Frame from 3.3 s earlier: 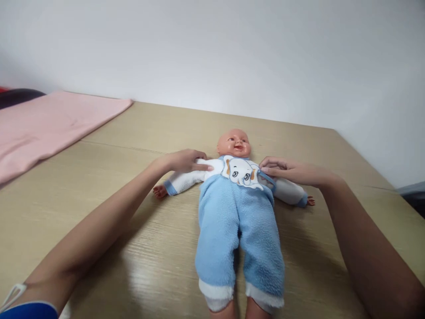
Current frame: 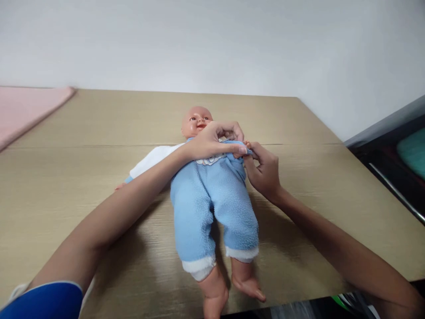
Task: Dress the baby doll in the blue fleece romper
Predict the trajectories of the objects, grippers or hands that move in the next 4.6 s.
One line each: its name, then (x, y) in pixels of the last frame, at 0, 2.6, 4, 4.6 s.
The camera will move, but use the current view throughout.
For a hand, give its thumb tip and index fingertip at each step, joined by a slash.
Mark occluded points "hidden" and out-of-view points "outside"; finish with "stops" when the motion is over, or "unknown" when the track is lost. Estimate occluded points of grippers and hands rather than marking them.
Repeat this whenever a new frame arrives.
blue fleece romper: (212, 193) (211, 191) (210, 189) (213, 184)
left hand: (252, 151)/(239, 146) (221, 130)/(225, 128) (176, 162)/(178, 168) (174, 164)/(176, 163)
right hand: (243, 150)/(237, 153) (229, 138)/(226, 137) (233, 159)/(233, 161) (236, 155)/(238, 157)

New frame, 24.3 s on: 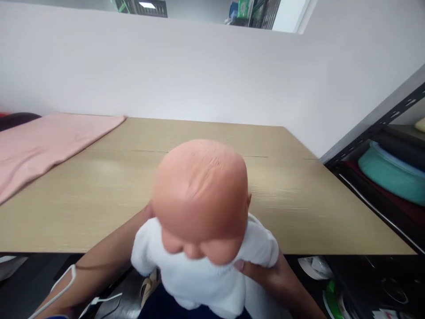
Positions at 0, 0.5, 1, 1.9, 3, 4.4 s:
baby doll in white clothes: (203, 275) (212, 204) (212, 185) (213, 172) stops
right hand: (232, 257)/(231, 214) (229, 187)/(225, 184) (233, 168)/(227, 171) (238, 178)/(241, 174) stops

